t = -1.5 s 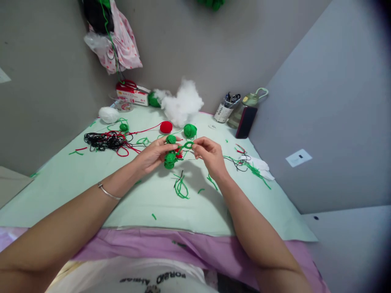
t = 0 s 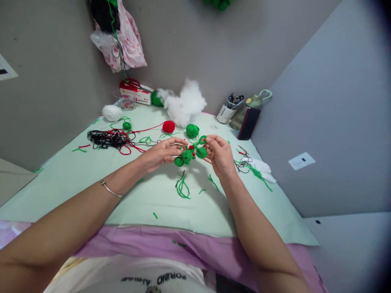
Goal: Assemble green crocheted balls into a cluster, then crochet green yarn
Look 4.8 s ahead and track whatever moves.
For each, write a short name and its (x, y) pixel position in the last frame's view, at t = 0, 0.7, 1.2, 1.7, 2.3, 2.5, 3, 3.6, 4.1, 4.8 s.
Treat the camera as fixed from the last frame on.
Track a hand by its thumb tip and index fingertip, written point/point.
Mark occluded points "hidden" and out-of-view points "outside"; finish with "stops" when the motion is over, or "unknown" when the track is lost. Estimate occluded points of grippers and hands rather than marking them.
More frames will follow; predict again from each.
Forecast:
cluster of green crocheted balls with red accents: (190, 153) (164, 145) (166, 149) (171, 154) (170, 169) (178, 178) stops
loose bundle of green yarn scraps: (183, 186) (180, 187) (244, 162) stops
left hand: (186, 151)/(188, 145) (172, 130)/(172, 135) (177, 134)/(176, 138) (180, 141)/(181, 142) (187, 159)/(181, 163) (186, 161)/(186, 157) (177, 149)/(177, 152) (142, 132)/(143, 132) (160, 145)/(159, 147) (168, 143)/(169, 145)
right hand: (205, 139)/(205, 142) (182, 190)/(179, 186) (246, 150)/(240, 151) (196, 156)/(193, 159) (201, 158)/(195, 157) (198, 156)/(193, 156) (193, 151)/(196, 153) (207, 137)/(208, 141) (205, 138)/(205, 142) (197, 144)/(199, 147)

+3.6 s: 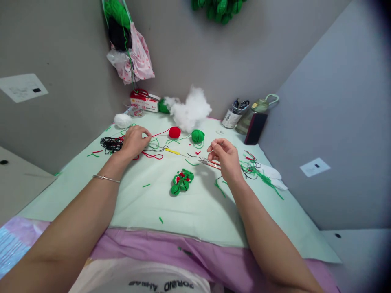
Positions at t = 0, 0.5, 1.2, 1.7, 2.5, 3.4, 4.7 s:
small green crocheted ball with yarn tail: (135, 132) (135, 132) (135, 132) (135, 132) (183, 152) hidden (187, 170)
thin metal yarn needle: hidden hidden hidden hidden (198, 150) (193, 156) hidden
left hand: (150, 138)/(151, 138) (166, 150)/(166, 152) (174, 148)/(175, 150) (139, 129)/(139, 122) (193, 135)/(191, 140) (191, 150)/(185, 158) (196, 148)/(198, 156)
right hand: (212, 143)/(214, 146) (210, 143)/(211, 147) (203, 149)/(204, 152) (203, 149)/(205, 153) (202, 148)/(201, 153) (196, 155)/(197, 159) (191, 158)/(193, 163)

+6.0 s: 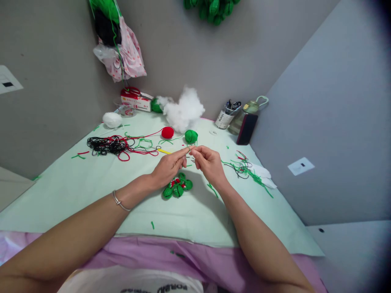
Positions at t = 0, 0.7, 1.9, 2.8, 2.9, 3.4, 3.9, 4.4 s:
thin metal yarn needle: (190, 150) (190, 150) hidden hidden hidden (184, 153) stops
left hand: (184, 158)/(192, 148) (182, 159)/(192, 150) (182, 160)/(188, 156) (179, 161)/(188, 156) (179, 161)/(189, 155) (183, 153)/(183, 153) (186, 153)/(184, 154) (182, 154)/(180, 157)
right hand: (191, 150)/(190, 156) (189, 152)/(189, 156) (187, 155)/(186, 159) (186, 155)/(186, 159) (187, 154)/(188, 159) (186, 156)/(186, 160) stops

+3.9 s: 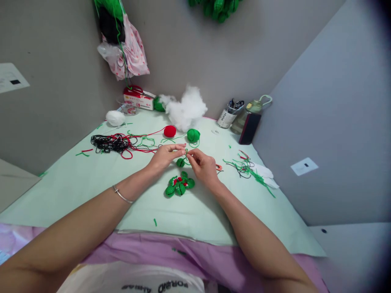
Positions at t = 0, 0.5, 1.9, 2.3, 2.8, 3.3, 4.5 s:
cluster of green crocheted balls with red accents: (180, 185) (180, 185) (180, 185) (180, 185) (180, 185) (180, 185) (179, 158)
small green crocheted ball with yarn tail: (180, 162) (180, 162) (187, 155) (184, 163) (185, 165) (184, 168) (195, 174)
thin metal yarn needle: (187, 152) (186, 154) hidden (193, 149) (201, 145) (192, 145) (188, 156)
left hand: (189, 151)/(187, 153) (185, 153)/(183, 156) (182, 145)/(180, 143) (190, 160)/(189, 162) (190, 158)/(191, 150) (193, 160)/(191, 164) (186, 144)/(182, 146)
right hand: (189, 156)/(188, 159) (188, 157)/(187, 160) (193, 153)/(192, 156) (196, 148)/(197, 151) (202, 144)/(203, 149) (200, 146)/(201, 150) (191, 153)/(194, 156)

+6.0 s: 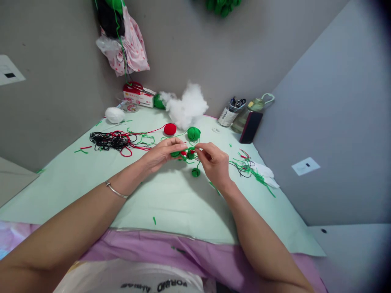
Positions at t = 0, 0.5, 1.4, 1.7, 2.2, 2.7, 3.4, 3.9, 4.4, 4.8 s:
cluster of green crocheted balls with red accents: (185, 155) (189, 162) (187, 156) (187, 157) (189, 160) stops
thin metal yarn needle: (192, 147) (195, 150) (201, 145) (203, 145) (194, 150) (193, 151) hidden hidden hidden hidden
left hand: (188, 146)/(185, 148) (192, 158)/(192, 161) (189, 150)/(186, 151) (189, 149)/(186, 150) (190, 151)/(187, 153) (189, 151)/(187, 153) (189, 150)/(186, 153) (189, 150)/(186, 154) (189, 151)/(186, 154) (190, 151)/(187, 151)
right hand: (197, 150)/(193, 150) (197, 149)/(195, 150) (206, 141)/(206, 144) (207, 141)/(206, 143) (196, 149)/(196, 151) (195, 149)/(195, 152) (193, 151)/(192, 153) (194, 151)/(193, 153) (193, 153)/(191, 155) (193, 152)/(189, 155)

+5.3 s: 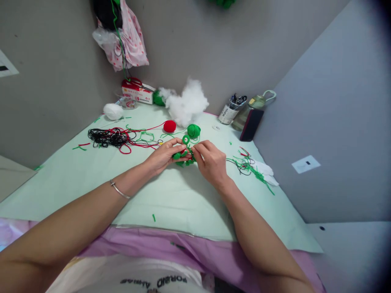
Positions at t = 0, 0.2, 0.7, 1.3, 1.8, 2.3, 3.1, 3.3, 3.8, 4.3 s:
cluster of green crocheted balls with red accents: (184, 155) (183, 157) (189, 160) (187, 160) (188, 163) (189, 167) (186, 170) (186, 166) (185, 160) (185, 156)
thin metal yarn needle: hidden hidden hidden (194, 151) (210, 135) (204, 138) (205, 139) (203, 139) hidden hidden
left hand: (189, 146)/(184, 147) (191, 148)/(187, 148) (193, 154)/(192, 153) (193, 154)/(190, 154) (195, 156)/(193, 158) (197, 160)/(193, 163) (196, 168)/(191, 168) (194, 164)/(192, 163) (190, 155)/(194, 148) (190, 158)/(193, 148)
right hand: (194, 149)/(191, 153) (190, 150)/(191, 159) (192, 149)/(188, 153) (197, 152)/(197, 153) (207, 142)/(207, 140) (204, 144)/(205, 142) (206, 145)/(207, 141) (207, 144)/(205, 141) (201, 149)/(197, 147) (190, 154)/(196, 161)

